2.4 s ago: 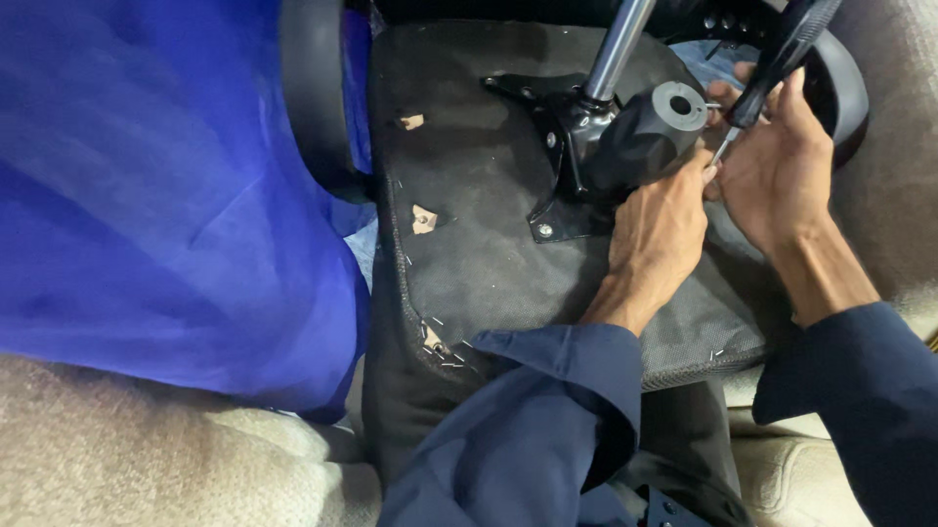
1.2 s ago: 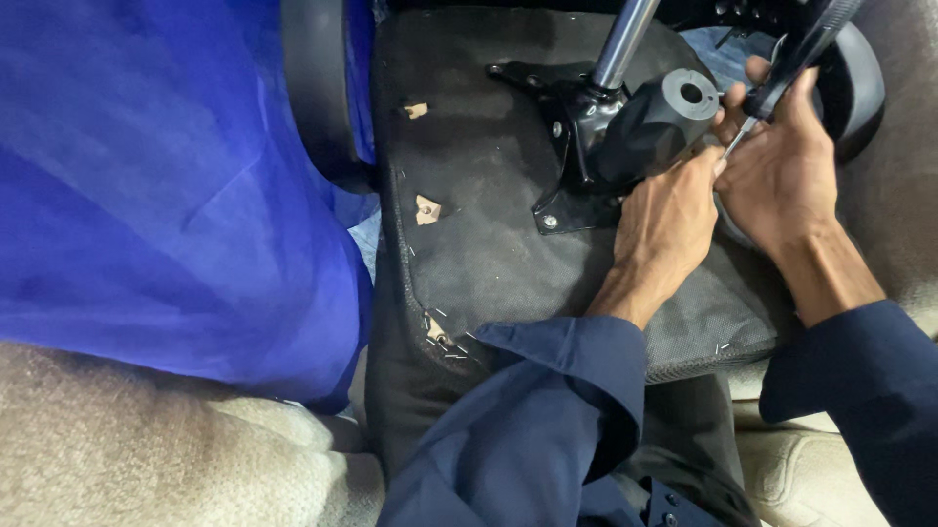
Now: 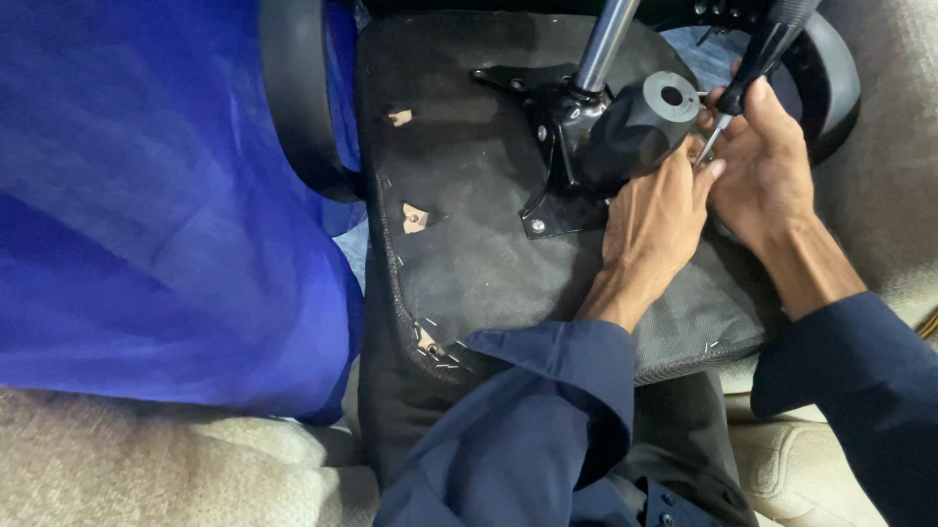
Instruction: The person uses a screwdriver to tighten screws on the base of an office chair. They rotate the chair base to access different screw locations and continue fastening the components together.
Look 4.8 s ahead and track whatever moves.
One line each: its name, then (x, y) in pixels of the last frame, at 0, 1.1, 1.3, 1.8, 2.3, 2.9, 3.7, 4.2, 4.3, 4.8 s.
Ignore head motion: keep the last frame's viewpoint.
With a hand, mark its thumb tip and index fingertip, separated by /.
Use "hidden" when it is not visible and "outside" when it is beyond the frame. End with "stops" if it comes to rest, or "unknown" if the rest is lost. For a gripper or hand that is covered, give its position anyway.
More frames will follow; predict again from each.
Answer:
left hand: (718, 164)/(694, 150) (714, 168)/(699, 155) (705, 172)/(704, 167) (711, 162)/(698, 164) (706, 163)/(696, 160) (707, 162)/(699, 167) (710, 160)/(699, 168) (706, 164)/(699, 158) stops
right hand: (766, 86)/(715, 101) (766, 90)/(732, 102) (806, 79)/(729, 78) (807, 85)/(735, 81) (804, 82)/(736, 77) (780, 80)/(738, 77) (792, 82)/(731, 80) (786, 83)/(724, 84) (774, 83)/(733, 81) (780, 77)/(727, 76)

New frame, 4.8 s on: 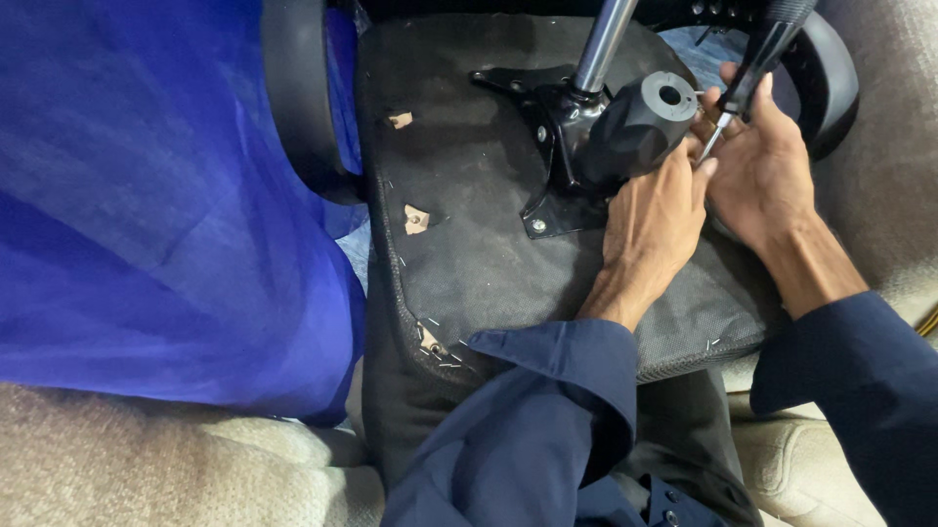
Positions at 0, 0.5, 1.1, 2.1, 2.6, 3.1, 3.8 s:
right hand: (777, 76)/(724, 75) (767, 79)/(714, 98) (762, 87)/(739, 91) (758, 89)/(732, 96) (760, 92)/(738, 107) (765, 89)/(729, 111) (807, 82)/(732, 90)

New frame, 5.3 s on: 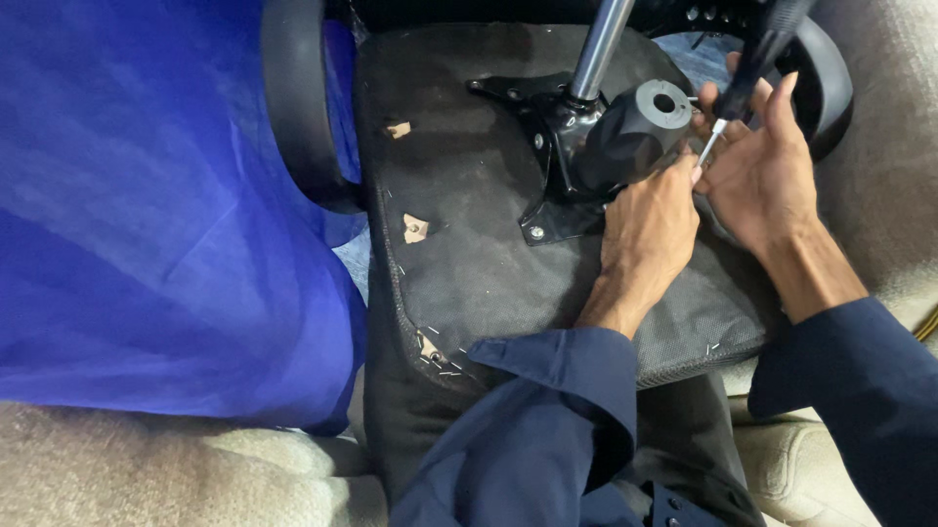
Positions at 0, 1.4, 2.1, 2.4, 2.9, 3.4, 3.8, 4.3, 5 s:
black-handled screwdriver: (744, 81) (759, 86) (749, 84) (765, 88) (751, 83) (743, 81) (756, 85) stops
left hand: (697, 175)/(693, 168) (702, 172)/(696, 166) (714, 171)/(693, 147) (703, 169)/(700, 168) (697, 175)/(694, 166) (701, 174)/(693, 173) (705, 170)/(693, 149) (702, 172)/(693, 148) (717, 174)/(691, 147)
right hand: (794, 88)/(735, 82) (808, 85)/(739, 90) (761, 96)/(731, 112) (798, 84)/(728, 92) (819, 80)/(732, 89) (787, 85)/(729, 85) (796, 93)/(740, 85) (803, 85)/(740, 86) (768, 94)/(735, 84)

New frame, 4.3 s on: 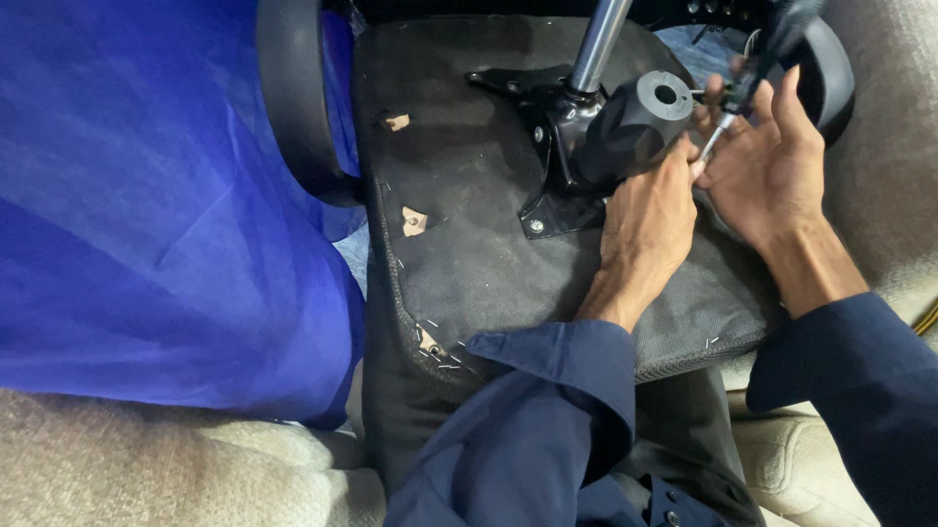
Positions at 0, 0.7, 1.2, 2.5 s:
left hand: (700, 167)/(691, 142) (716, 168)/(689, 141) (715, 165)/(692, 141) (696, 171)/(689, 171)
right hand: (802, 78)/(739, 79) (767, 86)/(734, 77) (771, 88)/(738, 77) (788, 80)/(728, 81)

